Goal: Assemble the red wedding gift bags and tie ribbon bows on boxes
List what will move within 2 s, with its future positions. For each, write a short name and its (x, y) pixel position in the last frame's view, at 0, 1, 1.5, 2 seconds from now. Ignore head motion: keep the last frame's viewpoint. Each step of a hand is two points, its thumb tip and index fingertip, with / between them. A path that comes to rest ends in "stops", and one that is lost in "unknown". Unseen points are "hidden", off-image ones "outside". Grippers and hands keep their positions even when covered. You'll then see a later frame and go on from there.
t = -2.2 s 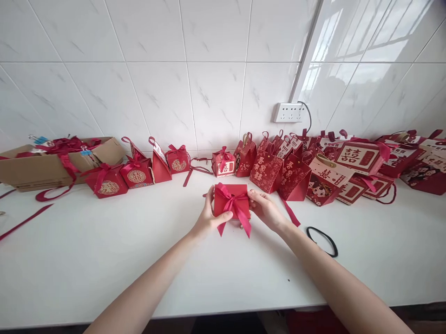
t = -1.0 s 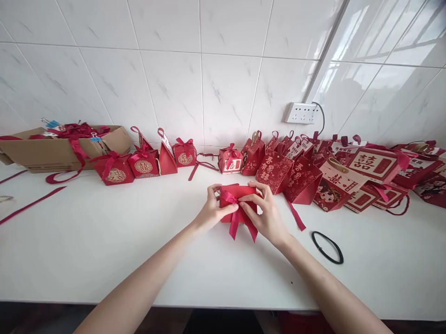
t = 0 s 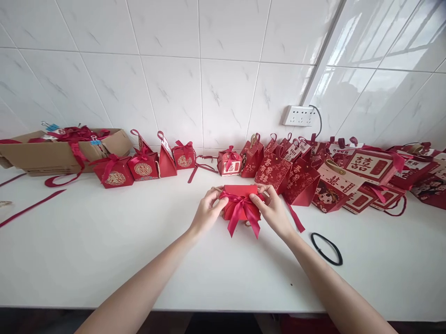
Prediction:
left hand: (227, 196)/(224, 203) (227, 203)/(221, 215) (231, 196)/(224, 200) (228, 194)/(225, 205)

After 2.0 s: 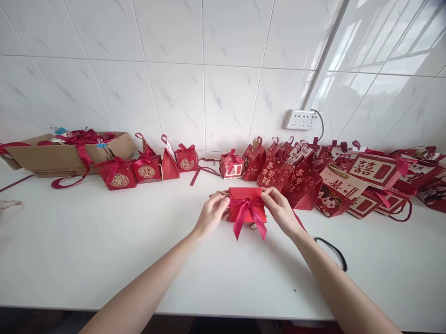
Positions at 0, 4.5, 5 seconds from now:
red gift box with ribbon bow: (247, 206) outside outside
left hand: (231, 197)/(228, 208) (243, 239)/(244, 226) (136, 168)/(130, 163)

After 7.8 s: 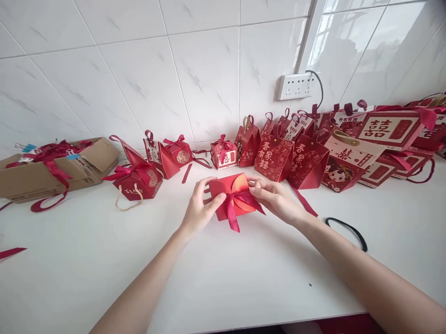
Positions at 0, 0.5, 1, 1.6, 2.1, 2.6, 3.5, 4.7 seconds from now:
left hand: (225, 194)/(218, 180) (222, 193)/(217, 185) (223, 192)/(214, 181) (229, 198)/(215, 182) (229, 195)/(213, 182) (230, 197)/(214, 182) (218, 193)/(208, 179) (230, 204)/(210, 206)
right hand: (250, 187)/(263, 200) (251, 188)/(264, 200) (245, 190)/(257, 202) (250, 215)/(263, 219) (245, 232)/(257, 243) (243, 246)/(258, 254) (249, 188)/(259, 203) (250, 187)/(262, 201)

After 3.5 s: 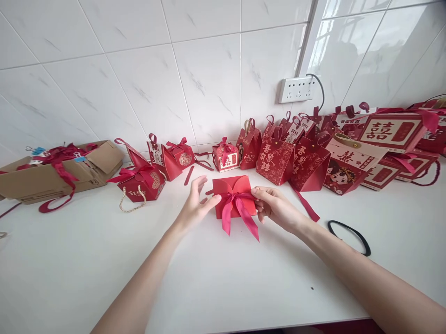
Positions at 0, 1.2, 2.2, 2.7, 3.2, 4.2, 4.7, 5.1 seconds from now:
red gift box with ribbon bow: (234, 198) (235, 196) (234, 201) (240, 190) (241, 190) (236, 198) stops
left hand: (220, 194)/(210, 181) (231, 206)/(212, 207) (226, 213)/(217, 177) (225, 202)/(219, 206) (226, 213)/(235, 215) (221, 196)/(214, 208) (220, 195)/(211, 208) (218, 195)/(211, 207)
right hand: (250, 190)/(260, 205) (251, 189)/(263, 203) (243, 201)/(247, 179) (249, 187)/(254, 179) (251, 184)/(253, 180) (247, 199)/(254, 186) (250, 192)/(254, 207) (248, 197)/(251, 190)

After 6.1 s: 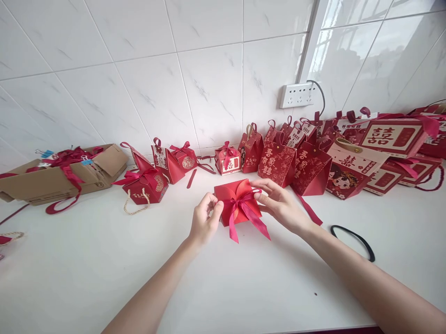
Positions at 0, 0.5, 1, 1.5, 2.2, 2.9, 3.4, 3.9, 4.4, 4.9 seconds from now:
left hand: (221, 201)/(215, 211) (227, 203)/(216, 205) (235, 207)/(219, 185) (244, 210)/(220, 188) (239, 205)/(220, 194) (240, 208)/(220, 193) (238, 205)/(220, 193) (238, 205)/(221, 193) (219, 193)/(221, 188) (239, 211)/(221, 186)
right hand: (256, 192)/(251, 188) (256, 191)/(260, 205) (262, 182)/(255, 190) (227, 226)/(230, 248) (223, 248)/(229, 261) (252, 199)/(259, 206) (252, 193)/(249, 203) (247, 196)/(244, 187) (248, 195)/(245, 189) (247, 198)/(245, 192)

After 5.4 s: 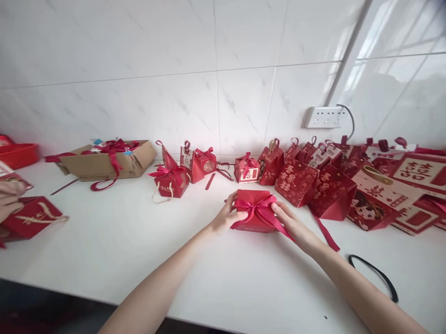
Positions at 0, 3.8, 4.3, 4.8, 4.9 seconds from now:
left hand: (248, 213)/(244, 193) (234, 220)/(241, 216) (233, 214)/(235, 203) (176, 185)/(147, 182) (178, 185)/(148, 182)

